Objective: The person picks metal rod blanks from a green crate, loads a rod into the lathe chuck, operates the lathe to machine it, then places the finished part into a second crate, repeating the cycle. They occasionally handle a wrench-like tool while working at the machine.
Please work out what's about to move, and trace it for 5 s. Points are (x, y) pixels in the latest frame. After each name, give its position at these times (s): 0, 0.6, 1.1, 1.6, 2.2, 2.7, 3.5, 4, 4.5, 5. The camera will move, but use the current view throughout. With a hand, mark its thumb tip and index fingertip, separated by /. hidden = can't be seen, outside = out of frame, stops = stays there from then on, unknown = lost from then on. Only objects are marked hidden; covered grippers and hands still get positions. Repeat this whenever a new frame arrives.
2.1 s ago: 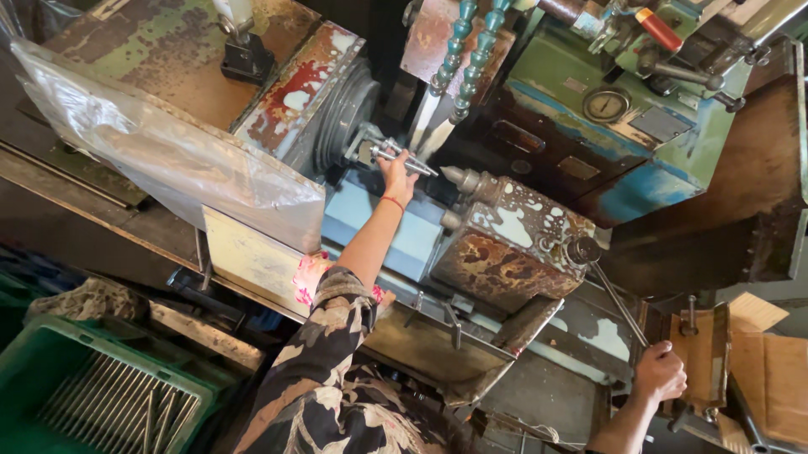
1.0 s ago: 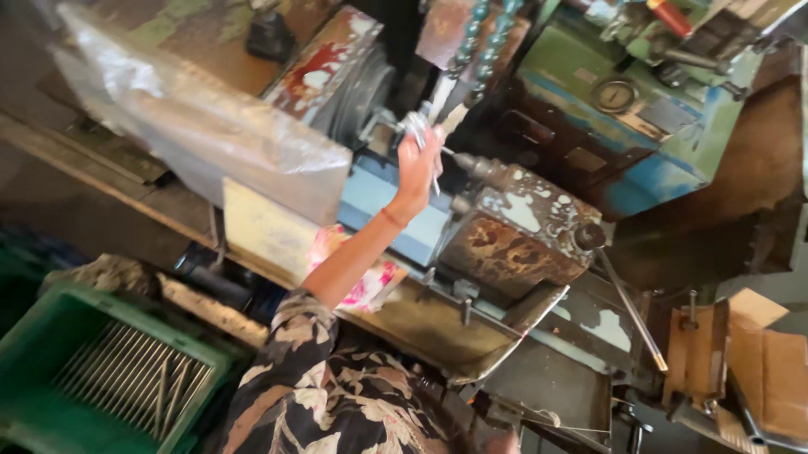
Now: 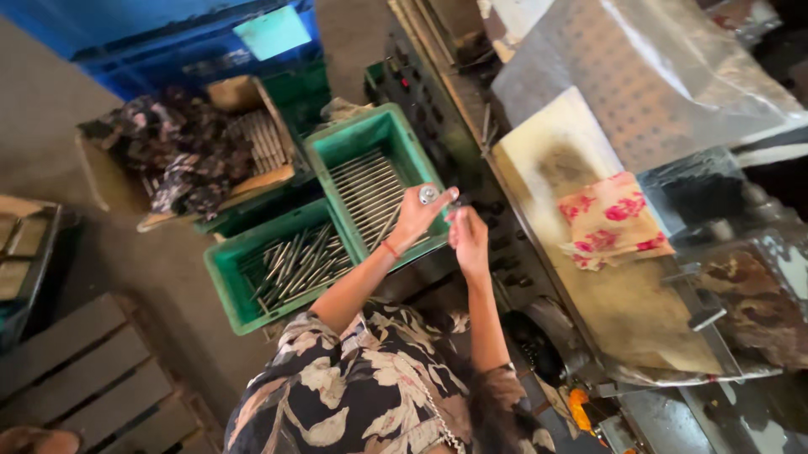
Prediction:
ring-headed steel lathe dog: (434, 195) (403, 204) (433, 208) (503, 332) (482, 350) (493, 358) (505, 301) (508, 313) (502, 317) (503, 321)
steel rod: (427, 198) (402, 206) (412, 230) (379, 227) stops
steel rod: hidden hidden hidden hidden hidden hidden (475, 276) (471, 317) (488, 315) (488, 319)
left hand: (452, 192)/(434, 208) (424, 194)/(401, 211) (435, 214)/(431, 219) (356, 226)/(364, 216) (329, 232)/(328, 225) unknown
right hand: (462, 211)/(450, 222) (439, 205)/(428, 205) (455, 217)/(454, 211) (509, 354)/(512, 347) (487, 369)/(491, 363) (497, 376)/(499, 368) (519, 327)/(517, 316) (515, 337)/(521, 330) (522, 338)/(506, 344) (509, 351)/(521, 346)

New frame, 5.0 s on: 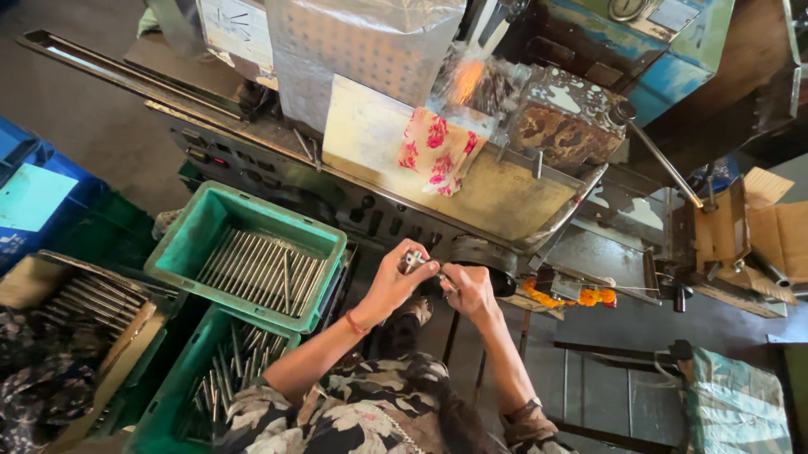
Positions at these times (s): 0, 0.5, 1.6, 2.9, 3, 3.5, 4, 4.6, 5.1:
long steel tailstock lever: (664, 163) (664, 163) (664, 163) (669, 132) (664, 141) stops
ring-headed steel lathe dog: (418, 262) (431, 261) (420, 260) (484, 53) (482, 47) (475, 49) (473, 49) (489, 26) (476, 40)
ring-headed steel lathe dog: hidden hidden hidden hidden hidden hidden (463, 37) (483, 24) (470, 43)
steel rod: (405, 269) (403, 286) (398, 295) (502, 78) (500, 75) (493, 74) (490, 68) (512, 42) (499, 53)
left hand: (435, 266)/(426, 261) (442, 265)/(437, 262) (424, 253)/(422, 257) (501, 44)/(485, 48) (496, 40)/(480, 44) (489, 38)/(486, 41) (488, 39)/(479, 33) (510, 26)/(496, 23) (499, 36)/(480, 36)
right hand: (440, 280)/(445, 269) (447, 290)/(442, 290) (431, 283)/(438, 302) (676, 150)/(674, 151) (696, 152)/(701, 169) (697, 161)/(690, 183) (697, 163)/(690, 188) (706, 159)/(698, 178) (711, 163)/(698, 186)

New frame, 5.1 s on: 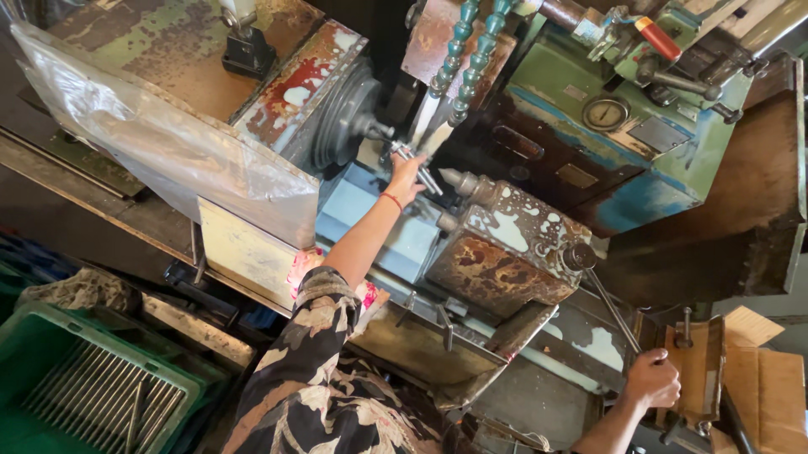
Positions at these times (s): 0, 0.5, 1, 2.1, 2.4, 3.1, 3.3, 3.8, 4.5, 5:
long steel tailstock lever: (615, 311) (613, 311) (610, 319) (617, 332) stops
ring-headed steel lathe dog: (401, 149) (386, 144) (387, 143) (376, 150) (376, 150) hidden hidden hidden hidden hidden
ring-headed steel lathe dog: (396, 150) (380, 148) (379, 147) (368, 199) (258, 279) (66, 419) (59, 426) (52, 433) outside (75, 412)
steel rod: (415, 173) (400, 161) (401, 157) (365, 212) (254, 286) (69, 424) (65, 426) (63, 427) outside (104, 426)
steel rod: (424, 173) (411, 162) (414, 157) (405, 163) (405, 163) hidden hidden hidden hidden hidden
left hand: (430, 148)/(411, 141) (412, 140)/(391, 132) (409, 134)/(388, 128) (385, 210)/(376, 223) (275, 287)/(278, 294) (81, 423)/(69, 432) (75, 432)/(49, 433) (71, 415)/(71, 440) outside (89, 413)/(99, 406)
right hand: (671, 345)/(653, 365) (666, 342)/(653, 359) (646, 351)/(639, 367) (490, 433)/(476, 435) (527, 432)/(514, 433) outside outside (91, 430)/(94, 446) (60, 442)/(55, 446) (84, 418)/(87, 406)

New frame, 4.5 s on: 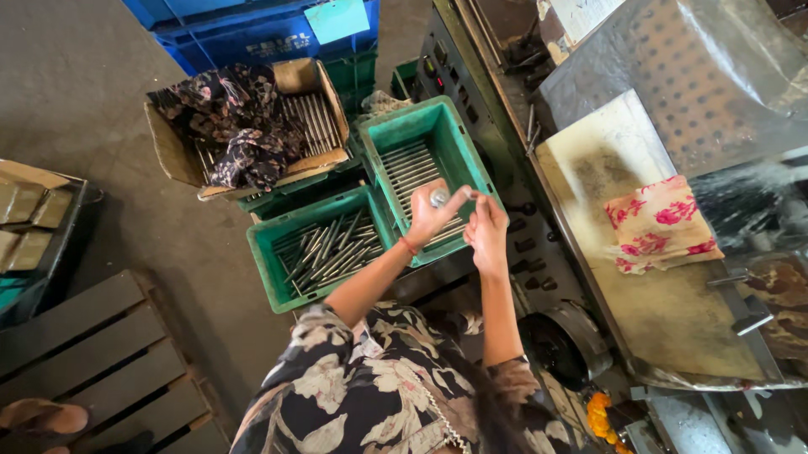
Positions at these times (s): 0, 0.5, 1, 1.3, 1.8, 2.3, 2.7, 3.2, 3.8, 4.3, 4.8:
ring-headed steel lathe dog: (446, 198) (475, 187) (560, 258) (536, 282) (519, 282) (502, 242) (522, 251) (532, 264) (541, 284) (558, 302) (565, 305)
steel rod: (437, 202) (454, 210) (430, 212) stops
steel rod: hidden hidden hidden hidden (357, 243) (457, 236) (486, 271) (520, 260) (526, 280) (512, 300) (513, 310)
left hand: (465, 189)/(447, 200) (481, 194)/(470, 195) (419, 219)/(421, 216) (361, 237)/(361, 236) (360, 234)/(357, 232) (463, 237)/(466, 235) (519, 255)/(523, 240) (542, 275)/(540, 260) (558, 301)/(550, 289) (568, 315)/(562, 308) (579, 311)/(566, 304)
right hand: (481, 197)/(467, 198) (500, 193)/(498, 188) (577, 276)/(578, 273) (552, 296)/(552, 293) (533, 296)/(532, 291) (520, 261)/(519, 252) (539, 274)/(539, 265) (555, 287)/(533, 289) (549, 317)/(557, 311) (544, 342)/(532, 342) (567, 338)/(551, 351)

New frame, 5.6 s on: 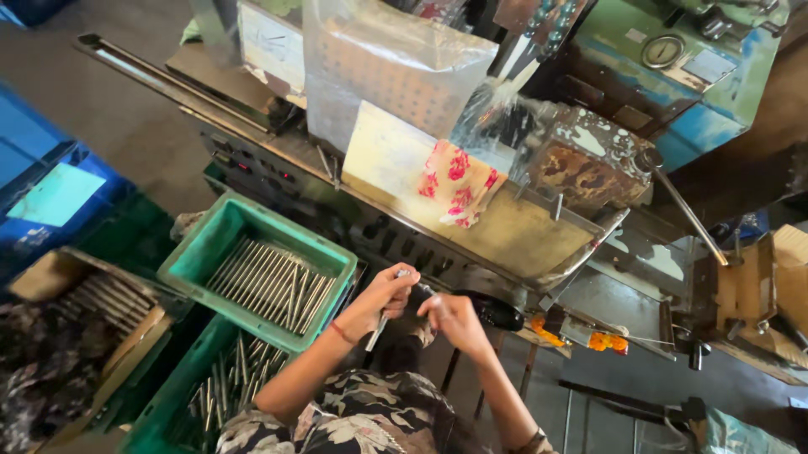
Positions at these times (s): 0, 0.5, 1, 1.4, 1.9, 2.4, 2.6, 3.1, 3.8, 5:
ring-headed steel lathe dog: hidden hidden hidden hidden (494, 71) (505, 75) (515, 64) (493, 74) (487, 72) (364, 208)
ring-headed steel lathe dog: (413, 279) (446, 187) (502, 96) (498, 88) (498, 91) (508, 87) (517, 73) (491, 73) (490, 74) (496, 69)
steel rod: hidden hidden hidden hidden (509, 88) (512, 100) (524, 90) (504, 95) (499, 87) (355, 218)
steel rod: (383, 319) (424, 224) (514, 125) (510, 117) (509, 116) (517, 115) (532, 94) (514, 93) (513, 85) (514, 79)
left hand: (415, 277)/(410, 280) (461, 188)/(454, 190) (526, 81)/(518, 87) (523, 71)/(520, 76) (518, 74)/(513, 73) (528, 70)/(519, 72) (539, 65)/(526, 64) (518, 72)/(500, 69) (514, 65)/(494, 62) (378, 202)/(368, 213)
right hand: (436, 297)/(427, 313) (603, 223)/(599, 223) (728, 219)/(731, 241) (732, 223)/(723, 239) (732, 227)/(719, 249) (743, 223)/(729, 239) (744, 223)/(732, 237) (748, 220)/(731, 236) (726, 228)/(726, 238) (452, 216)/(449, 218)

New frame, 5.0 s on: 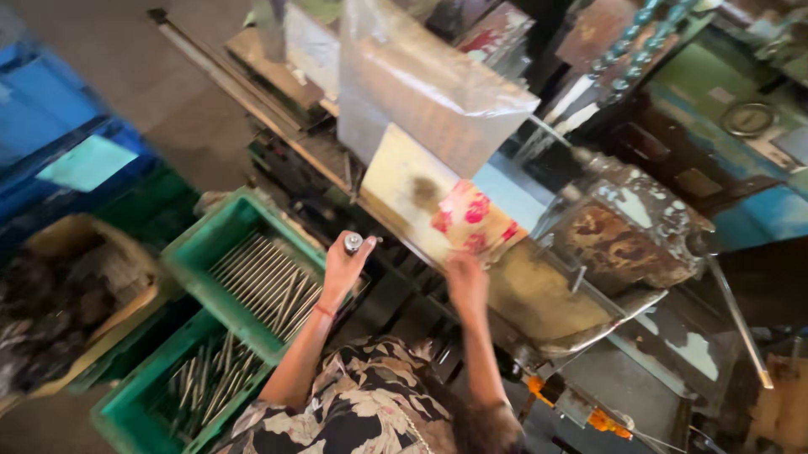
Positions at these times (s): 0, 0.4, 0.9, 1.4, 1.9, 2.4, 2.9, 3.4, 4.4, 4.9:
ring-headed steel lathe dog: (357, 241) (294, 276) (254, 293) (308, 252) (382, 317) (366, 340) (302, 321) (338, 345) (349, 359) (353, 366)
steel rod: (351, 246) (290, 277) (257, 290) (311, 290) (296, 306) (296, 306) hidden hidden hidden hidden
steel rod: hidden hidden hidden hidden hidden (207, 354) (273, 332) (315, 353) (329, 364) (312, 398)
left hand: (373, 239)/(361, 247) (306, 268)/(298, 287) (262, 270)/(258, 296) (316, 290)/(307, 291) (221, 348)/(217, 354) (215, 348)/(213, 352) (266, 331)/(267, 312) (332, 364)/(327, 340) (362, 375)/(354, 362) (363, 368)/(360, 363)
right hand: (453, 266)/(450, 267) (333, 269)/(326, 280) (281, 292)/(281, 286) (330, 268)/(331, 260) (397, 329)/(405, 323) (382, 351)/(386, 343) (325, 330)/(326, 321) (370, 345)/(360, 351) (373, 381)/(381, 366) (359, 410)/(361, 409)

